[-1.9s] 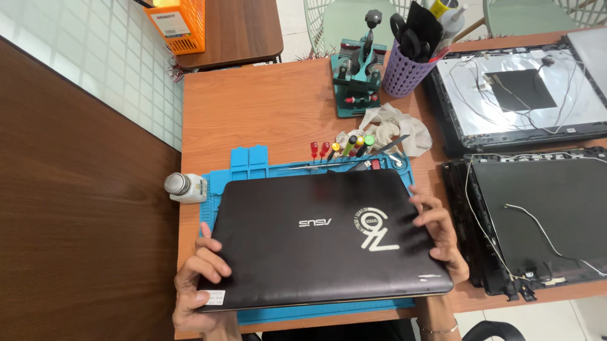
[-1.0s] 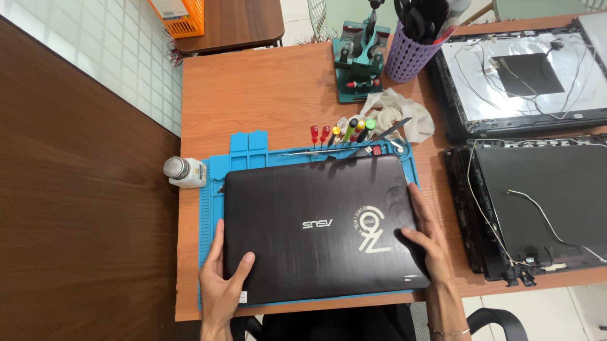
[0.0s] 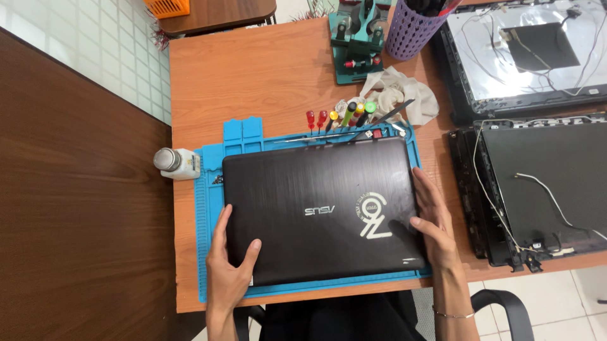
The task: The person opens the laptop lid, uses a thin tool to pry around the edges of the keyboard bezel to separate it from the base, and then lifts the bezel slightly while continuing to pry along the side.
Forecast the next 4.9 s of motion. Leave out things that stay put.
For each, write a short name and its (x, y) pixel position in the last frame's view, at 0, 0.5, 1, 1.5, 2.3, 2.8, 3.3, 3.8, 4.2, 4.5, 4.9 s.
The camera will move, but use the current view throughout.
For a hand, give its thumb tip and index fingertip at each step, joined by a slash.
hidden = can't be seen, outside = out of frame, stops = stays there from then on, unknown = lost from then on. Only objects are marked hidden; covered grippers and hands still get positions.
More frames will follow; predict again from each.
black ASUS laptop with silver keyboard deck: (321, 211) (322, 212) (320, 210) (321, 213) (321, 210) (319, 208) (320, 210) (323, 209) (328, 216) stops
left hand: (259, 242)/(231, 207) (319, 290)/(309, 228) (331, 279)/(334, 268) (339, 286)/(334, 288) (332, 283)/(328, 251) (324, 268)/(330, 257) (329, 281)/(329, 273) (320, 273)/(327, 262) (329, 283)/(335, 274) (334, 289)/(337, 280) (330, 288)/(334, 278)
right hand: (414, 223)/(417, 171) (396, 231)/(413, 178) (391, 281)/(406, 194) (395, 282)/(411, 195) (394, 274)/(411, 203) (393, 271)/(417, 200) (399, 263)/(424, 197) (401, 262)/(432, 195) (408, 263)/(443, 200) (411, 272)/(444, 204) (415, 254)/(436, 203)

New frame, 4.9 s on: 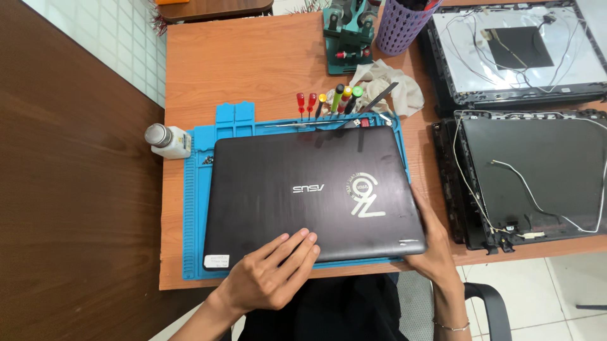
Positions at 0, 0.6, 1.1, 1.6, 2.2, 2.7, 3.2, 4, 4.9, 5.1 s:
black ASUS laptop with silver keyboard deck: (310, 194) (308, 178) (309, 182) (307, 154) (310, 154) (312, 157) (312, 156) (310, 156) (307, 154) (306, 154)
left hand: (308, 256)/(313, 247) (296, 206)/(303, 187) (302, 123)/(301, 104) (304, 55)/(298, 31) (301, 31)/(293, 13) (228, 87)/(223, 69) (228, 187)/(222, 180) (235, 188)/(222, 184) (243, 167)/(218, 161) (241, 166)/(219, 162)
right hand: (394, 236)/(415, 187) (380, 239)/(398, 203) (379, 242)/(400, 190) (379, 243)/(400, 189) (381, 244)/(400, 188) (391, 220)/(406, 183) (390, 182)/(401, 172) (389, 173)/(400, 170) (392, 148)/(392, 148) (394, 154)/(392, 150)

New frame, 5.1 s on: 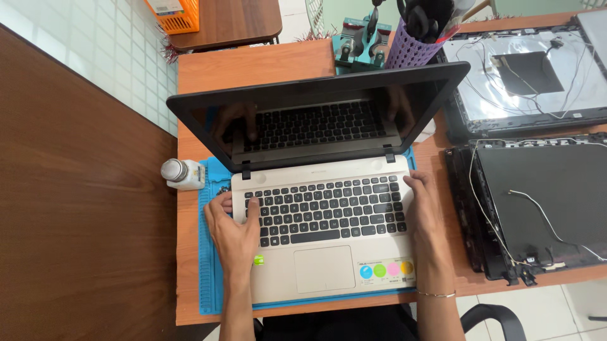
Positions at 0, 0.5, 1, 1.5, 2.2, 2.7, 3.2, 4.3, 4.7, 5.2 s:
left hand: (256, 200)/(233, 197) (253, 202)/(233, 197) (254, 209)/(234, 195) (256, 210)/(232, 195) (258, 209)/(231, 195) (259, 210)/(231, 196) (255, 208)/(229, 194) (257, 208)/(226, 194) (281, 211)/(264, 190) (409, 269)/(414, 233)
right hand: (409, 180)/(406, 175) (412, 187)/(407, 177) (406, 201)/(414, 195) (387, 198)/(415, 197) (381, 182)/(411, 188) (367, 189)/(406, 189) (368, 176)/(406, 183) (364, 168)/(397, 169) (405, 162)/(408, 179) (433, 210)/(422, 197)

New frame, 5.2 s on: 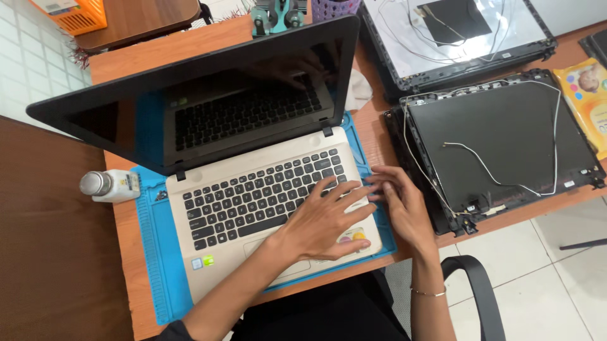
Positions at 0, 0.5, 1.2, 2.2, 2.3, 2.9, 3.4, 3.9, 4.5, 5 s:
black ASUS laptop with silver keyboard deck: (261, 168) (265, 164) (264, 163) (268, 174) (267, 175) (271, 176) (271, 176) (269, 171) stops
left hand: (366, 244)/(368, 207) (377, 261)/(379, 203) (383, 259)/(383, 202) (302, 292)/(286, 245) (302, 291)/(286, 246) (302, 289)/(288, 247) (220, 237)/(188, 219) (219, 196)/(173, 198) stops
right hand: (386, 181)/(374, 169) (395, 183)/(386, 167) (393, 184)/(385, 168) (356, 206)/(373, 198) (356, 206)/(373, 198) (357, 206)/(373, 198) (349, 173)/(368, 160) (326, 147)/(362, 145) (324, 149)/(362, 151) (366, 138)/(360, 149)

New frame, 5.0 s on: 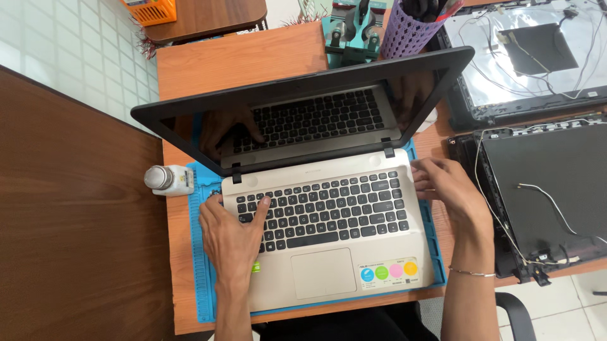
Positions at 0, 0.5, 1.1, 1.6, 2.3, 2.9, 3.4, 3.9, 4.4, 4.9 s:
left hand: (269, 203)/(220, 199) (268, 202)/(220, 198) (269, 203)/(219, 198) (268, 202)/(220, 198) (268, 202)/(222, 199) (270, 202)/(221, 199) (267, 202)/(221, 198) (266, 201)/(219, 196) (258, 200)/(226, 199) (235, 185)/(232, 191)
right hand: (421, 161)/(410, 169) (424, 163)/(408, 171) (429, 168)/(410, 173) (411, 172)/(408, 169) (373, 160)/(406, 149) (372, 160)/(406, 155) (380, 156)/(405, 152) (381, 158)/(407, 154) (387, 161)/(410, 159) (429, 140)/(440, 128)

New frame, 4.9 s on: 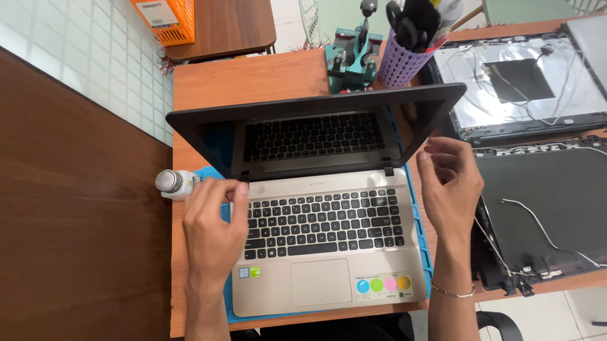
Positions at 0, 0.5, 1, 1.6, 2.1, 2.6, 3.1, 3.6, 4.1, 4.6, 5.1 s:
black ASUS laptop with silver keyboard deck: (320, 194) (320, 194) (320, 194) (320, 194) (320, 194) (320, 194) (320, 194) (320, 194) (324, 195) (327, 229) (323, 226)
left hand: (243, 187)/(240, 193) (326, 183)/(321, 186) (404, 94)/(391, 90) (380, 22)/outside (397, 8)/(409, 1) (399, 11)/outside (390, 28)/(395, 17) (371, 50)/(353, 54) (275, 103)/(274, 95) (274, 187)/(281, 168) (283, 288)/(287, 269)
right hand: (421, 152)/(432, 142) (439, 161)/(442, 149) (472, 105)/(468, 101) (431, 47)/(436, 25) (417, 45)/(418, 28) (422, 45)/(424, 23) (425, 48)/(433, 23) (451, 66)/(444, 65) (468, 81)/(465, 74) (487, 169)/(484, 151) (483, 275)/(467, 250)

